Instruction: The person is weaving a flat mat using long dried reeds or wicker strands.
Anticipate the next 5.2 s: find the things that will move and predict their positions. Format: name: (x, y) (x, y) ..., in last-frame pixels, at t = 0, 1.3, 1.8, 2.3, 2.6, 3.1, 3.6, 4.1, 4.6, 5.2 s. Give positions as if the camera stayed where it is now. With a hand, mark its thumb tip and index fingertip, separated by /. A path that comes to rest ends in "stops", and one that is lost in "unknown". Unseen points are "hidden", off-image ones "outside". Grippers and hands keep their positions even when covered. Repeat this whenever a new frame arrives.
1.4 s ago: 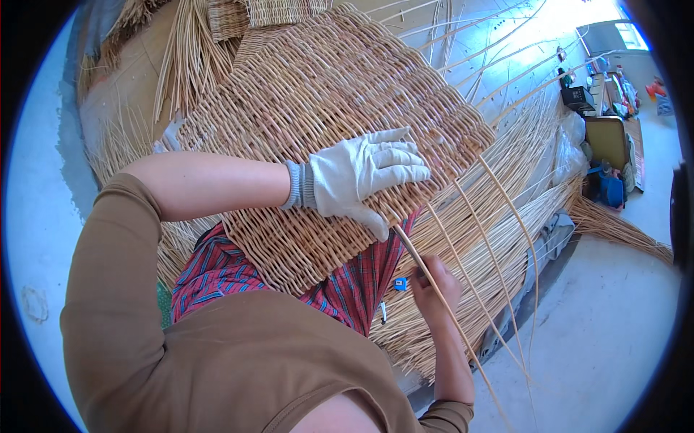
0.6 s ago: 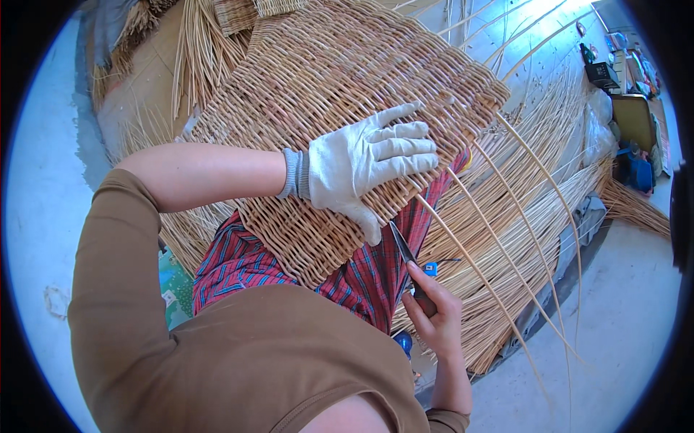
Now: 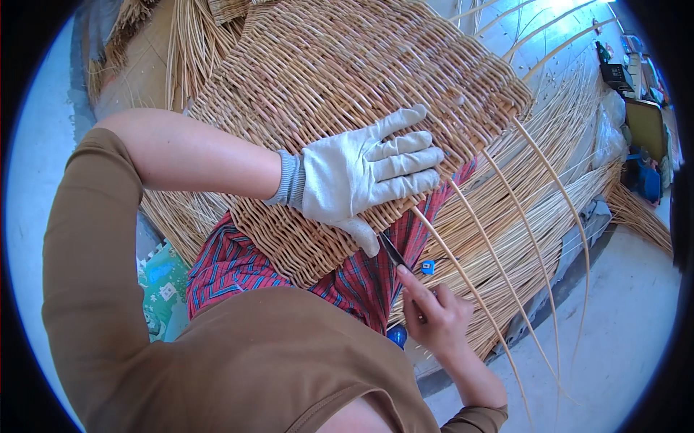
woven wicker mat: (352, 114) (331, 134) (376, 127) (372, 122) (366, 125) (357, 128) (344, 128) (351, 123) (349, 120) (335, 126)
metal awl with wooden handle: (406, 273) (402, 256) (428, 269) (429, 266) (429, 265) (434, 265) (432, 273) (430, 266) (432, 251) (428, 294)
long dried reed: (483, 303) (468, 322) (502, 308) (505, 296) (507, 301) (516, 317) (504, 326) (505, 308) (496, 300) (502, 302)
long dried reed: hidden hidden hidden (437, 170) (426, 203) (457, 291) (481, 329) (472, 327) (493, 305) (482, 312)
left hand: (364, 258)/(441, 179) (354, 263)/(441, 189) (358, 240)/(403, 166) (359, 224)/(393, 163) (362, 223)/(395, 162) (368, 217)/(399, 153) (369, 223)/(398, 154) (380, 241)/(427, 151) (378, 244)/(428, 151) (357, 252)/(427, 183)
right hand: (412, 295)/(401, 270) (407, 283)/(395, 237) (455, 226)/(434, 214) (436, 176)/(439, 175) (432, 205)/(429, 200) (479, 288)/(478, 275) (471, 295)/(475, 301) (447, 266)/(430, 248) (429, 255)/(416, 238) (418, 309)/(428, 292)

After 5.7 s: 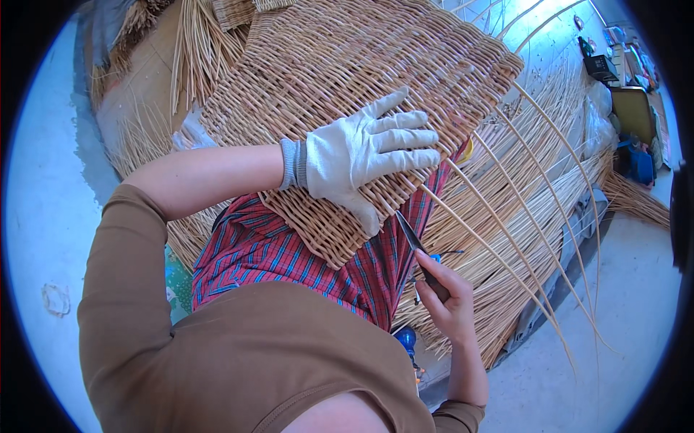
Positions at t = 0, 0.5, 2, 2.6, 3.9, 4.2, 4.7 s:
woven wicker mat: (352, 108) (372, 99) (393, 99) (401, 88) (395, 89) (386, 93) (376, 86)
metal awl with wooden handle: (425, 265) (428, 255) (412, 243) (402, 236) (411, 231) (425, 228) (452, 236)
long dried reed: (524, 260) (522, 256) (513, 253) (502, 238) (517, 237) (528, 237) (543, 237)
long dried reed: (504, 265) (501, 264) (504, 279) (489, 257) (502, 252) (514, 250) (527, 252)
long dried reed: hidden hidden hidden hidden (439, 253) (477, 287) (523, 296)
left hand: (362, 235)/(438, 156) (366, 242)/(438, 169) (354, 197)/(381, 130) (354, 199)/(368, 125) (355, 191)/(373, 127) (362, 186)/(384, 128) (382, 197)/(403, 138)
right hand: (418, 284)/(420, 252) (433, 271)/(415, 248) (451, 241)/(406, 207) (400, 220)/(400, 222) (440, 250)/(443, 243) (489, 292)/(492, 286) (507, 278)/(517, 286)

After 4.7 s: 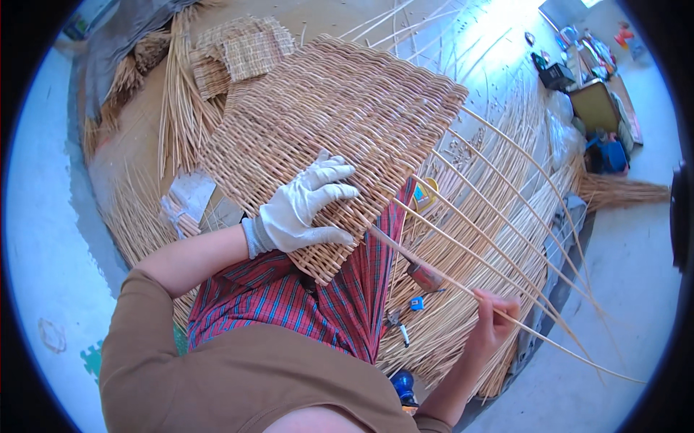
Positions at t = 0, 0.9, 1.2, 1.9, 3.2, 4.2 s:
woven wicker mat: (331, 146) (330, 141) (327, 146) (325, 158) (346, 147) (340, 153)
metal awl with wooden handle: (413, 268) (414, 251) (417, 256) (397, 305) (387, 286) (378, 286)
long dried reed: (501, 251) (509, 246) (497, 244) (498, 262) (485, 265) (473, 267)
long dried reed: (488, 268) (497, 264) (486, 260) (489, 261) (467, 257) (469, 265)
long dried reed: (499, 312) (490, 278) (488, 285) (479, 293) (469, 293) (445, 290)
left hand: (346, 242)/(357, 188) (355, 254)/(379, 184) (356, 253)/(376, 178) (342, 276)/(381, 199) (327, 282)/(379, 209) (343, 248)/(371, 202)
right hand: (479, 299)/(490, 304) (427, 244)/(407, 236) (410, 264)/(405, 247) (393, 327)/(397, 292) (391, 309)/(379, 278) (381, 315)/(357, 267)

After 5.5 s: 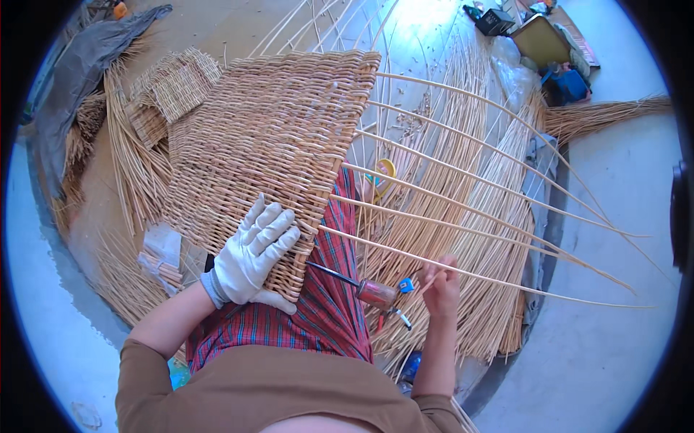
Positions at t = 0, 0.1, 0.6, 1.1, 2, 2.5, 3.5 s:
woven wicker mat: (271, 162) (264, 164) (252, 178) (255, 170) (244, 173) (248, 178) (273, 168)
metal awl with wooden handle: (360, 287) (357, 285) (358, 284) (354, 271) (451, 259) (365, 313) (350, 296)
long dried reed: (477, 231) (481, 230) (467, 248) (462, 241) (445, 278) (453, 268) (438, 264)
long dried reed: (472, 229) (476, 228) (459, 243) (454, 238) (437, 274) (445, 264) (430, 261)
long dried reed: (477, 277) (472, 276) (459, 279) (457, 278) (427, 275) (441, 267) (426, 260)
long dried reed: (436, 277) (438, 288) (458, 297) (449, 282) (429, 304) (441, 292) (425, 290)
left hand: (292, 315)/(300, 230) (292, 311)/(297, 222) (293, 317)/(300, 218) (291, 309)/(307, 221) (295, 306)/(310, 223) (297, 305)/(311, 220) (285, 301)/(313, 231)
right hand: (428, 274)/(432, 271) (432, 287)/(441, 283) (417, 287)/(430, 285) (359, 260)/(341, 251) (432, 269)/(437, 264) (368, 333)/(356, 305) (360, 305)/(338, 289)

